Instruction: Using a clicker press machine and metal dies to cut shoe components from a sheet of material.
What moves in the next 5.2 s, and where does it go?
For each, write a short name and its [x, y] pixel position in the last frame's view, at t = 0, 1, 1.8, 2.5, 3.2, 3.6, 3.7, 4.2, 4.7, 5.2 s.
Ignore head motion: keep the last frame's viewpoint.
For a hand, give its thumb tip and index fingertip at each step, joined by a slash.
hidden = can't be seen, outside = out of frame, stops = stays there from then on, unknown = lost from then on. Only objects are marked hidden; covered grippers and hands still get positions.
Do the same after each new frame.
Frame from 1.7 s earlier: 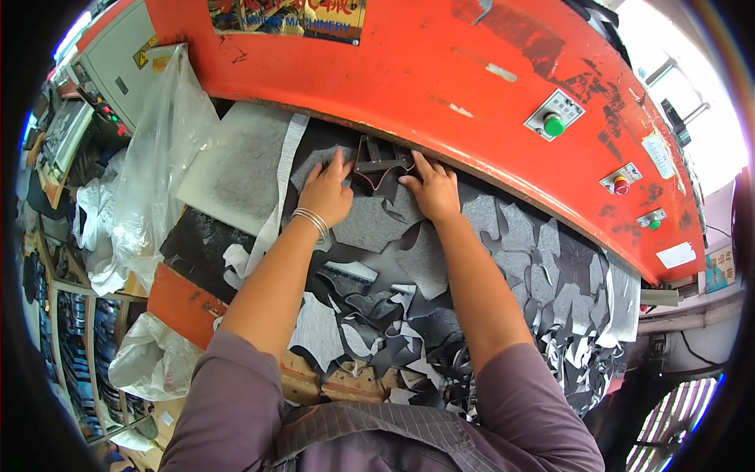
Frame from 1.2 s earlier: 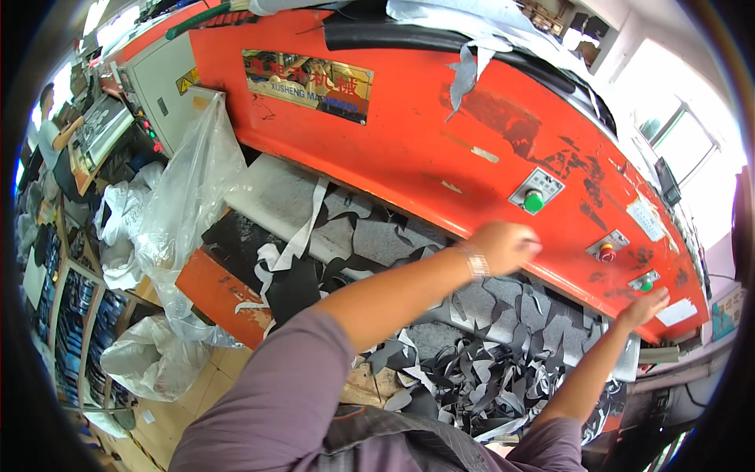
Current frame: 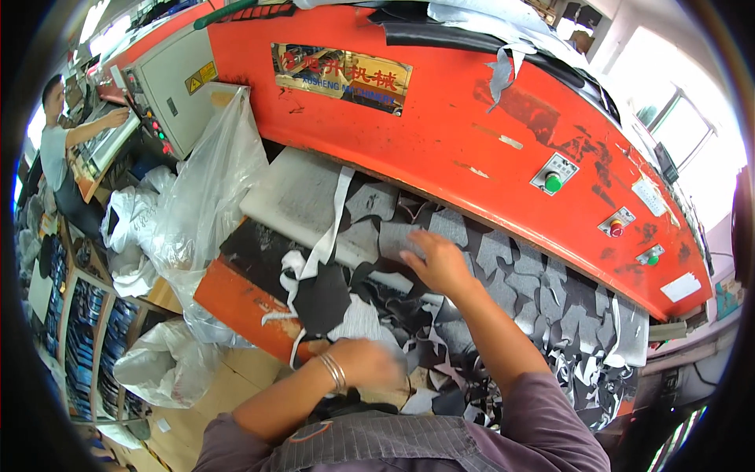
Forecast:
metal cutting die: hidden [429, 387] [446, 405] [446, 405] [446, 405] [446, 405] [446, 405] [447, 400] [442, 389] [397, 240]
black leather sheet: [495, 269] [495, 269] [529, 299] [549, 313] [490, 290] [485, 287] [488, 289] stops
black cut leather piece: hidden [399, 389] hidden hidden hidden hidden hidden [379, 384] [364, 403] [364, 403]
left hand: [395, 362]/[388, 359] [397, 379]/[398, 378] [432, 265]/[416, 247] [437, 329]/[422, 328] [329, 227]/[306, 219] [353, 238]/[328, 239] [355, 243]/[330, 246] [359, 385]/[344, 349] [363, 264]/[362, 250] [359, 265]/[356, 229]
right hand: [401, 260]/[407, 239] [427, 414]/[432, 407] [574, 335]/[585, 333] [588, 400]/[588, 402] [588, 359]/[602, 347] [600, 359]/[606, 354] [604, 363]/[610, 356] [487, 398]/[476, 392] [448, 390]/[441, 386] [420, 240]/[422, 248]

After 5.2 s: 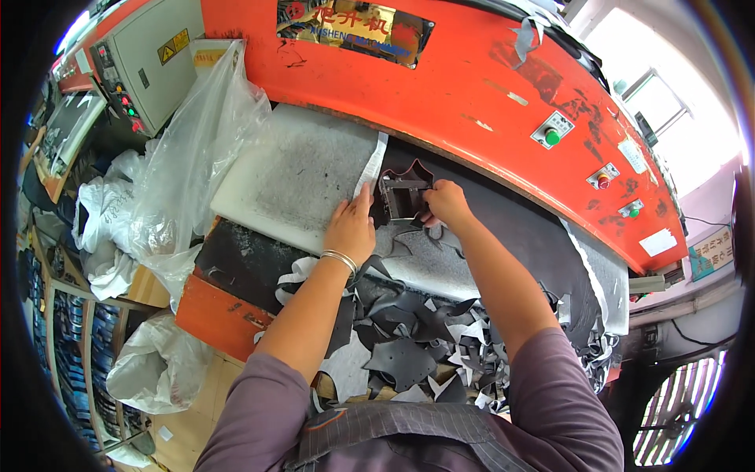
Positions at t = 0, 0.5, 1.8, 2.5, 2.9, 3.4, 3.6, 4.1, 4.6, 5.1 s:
metal cutting die: [405, 194] [409, 200] [398, 193] hidden hidden hidden hidden [373, 251] [412, 308] [439, 245]
left hand: [368, 221]/[364, 184] [363, 221]/[351, 181] [354, 224]/[350, 185] [583, 230]/[573, 226] [498, 313]/[478, 308] [415, 374]/[404, 363] [396, 404]/[386, 395] [343, 326]/[331, 285] [345, 370]/[332, 338] [393, 284]/[387, 236]
right hand: [427, 193]/[429, 201] [402, 191]/[394, 190] [407, 226]/[427, 200] [667, 251]/[667, 259] [670, 290]/[668, 282] [360, 346]/[354, 322] [390, 280]/[394, 255] [366, 293]/[364, 284] [405, 337]/[407, 333] [444, 270]/[452, 249]

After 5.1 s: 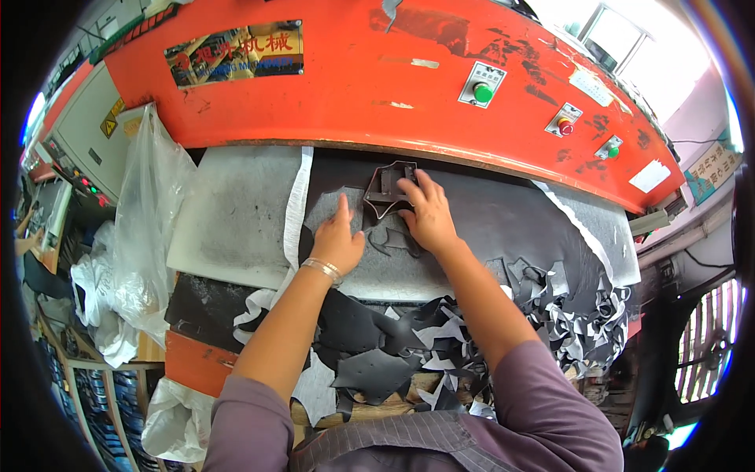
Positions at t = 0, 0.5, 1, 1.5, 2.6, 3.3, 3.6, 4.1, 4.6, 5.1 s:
metal cutting die: [390, 189] [403, 187] [398, 187] hidden hidden [405, 170] [436, 277] [466, 234] [462, 235] [448, 236]
black cut leather piece: hidden hidden hidden hidden hidden hidden [431, 297] [402, 333] [389, 322] [389, 322]
left hand: [362, 234]/[345, 194] [369, 228]/[358, 185] [366, 227]/[356, 184] [471, 149]/[465, 146] [433, 342]/[420, 345] [383, 251]/[367, 220] [461, 329]/[424, 259] [419, 350]/[396, 302] [454, 294]/[446, 261] [442, 298]/[437, 259]
right hand: [405, 213]/[403, 190] [413, 215]/[435, 190] [410, 211]/[432, 187] [607, 148]/[617, 150] [420, 270]/[407, 245] [432, 197]/[430, 188] [458, 307]/[461, 301] [488, 260]/[479, 260] [486, 259]/[493, 225] [483, 260]/[491, 229]

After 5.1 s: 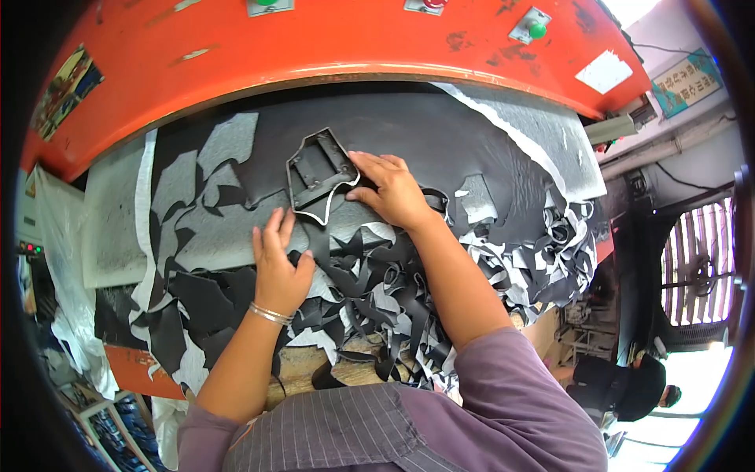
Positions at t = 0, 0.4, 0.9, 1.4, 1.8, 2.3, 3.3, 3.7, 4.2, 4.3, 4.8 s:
metal cutting die: [321, 172] [314, 176] [327, 185] [327, 185] [327, 185] [327, 185] [363, 304] [310, 194] [309, 205] [309, 211] [318, 216]
cut leather piece with grey backing: hidden hidden hidden hidden hidden hidden [332, 363] [320, 435] stops
left hand: [304, 255]/[281, 210] [302, 257]/[275, 214] [288, 235]/[258, 199] [294, 236]/[278, 253] [323, 369]/[316, 370] [346, 390]/[336, 384] [353, 376]/[339, 349] [299, 423]/[272, 373] [267, 283]/[242, 241] [267, 290]/[242, 248] [268, 268]/[242, 224]
right hand: [352, 196]/[354, 154] [353, 198]/[350, 154] [386, 162]/[405, 116] [618, 139]/[632, 130] [359, 378]/[353, 358] [350, 354]/[349, 323] [367, 406]/[343, 351] [284, 278]/[293, 234] [340, 258]/[336, 214] [341, 254]/[334, 214] [349, 252]/[338, 227]

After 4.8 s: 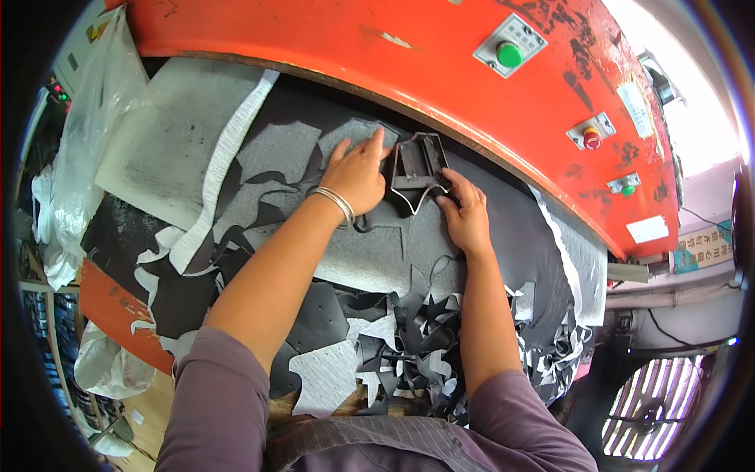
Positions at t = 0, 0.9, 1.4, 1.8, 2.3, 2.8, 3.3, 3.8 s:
metal cutting die: [419, 170] [403, 167] [409, 168] [415, 180] [409, 193] [403, 206] [397, 218] [462, 345]
left hand: [370, 176]/[375, 129] [350, 172]/[369, 132] [356, 176]/[369, 134] [394, 153]/[400, 123] [491, 257]/[452, 259] [345, 398]/[338, 393] [355, 348]/[350, 328] [362, 309]/[354, 259]
right hand: [440, 201]/[445, 175] [430, 197]/[443, 164] [432, 198]/[443, 165] [598, 201]/[615, 195] [656, 263]/[654, 261] [347, 357]/[349, 318] [361, 266]/[385, 218] [460, 389]/[469, 331]

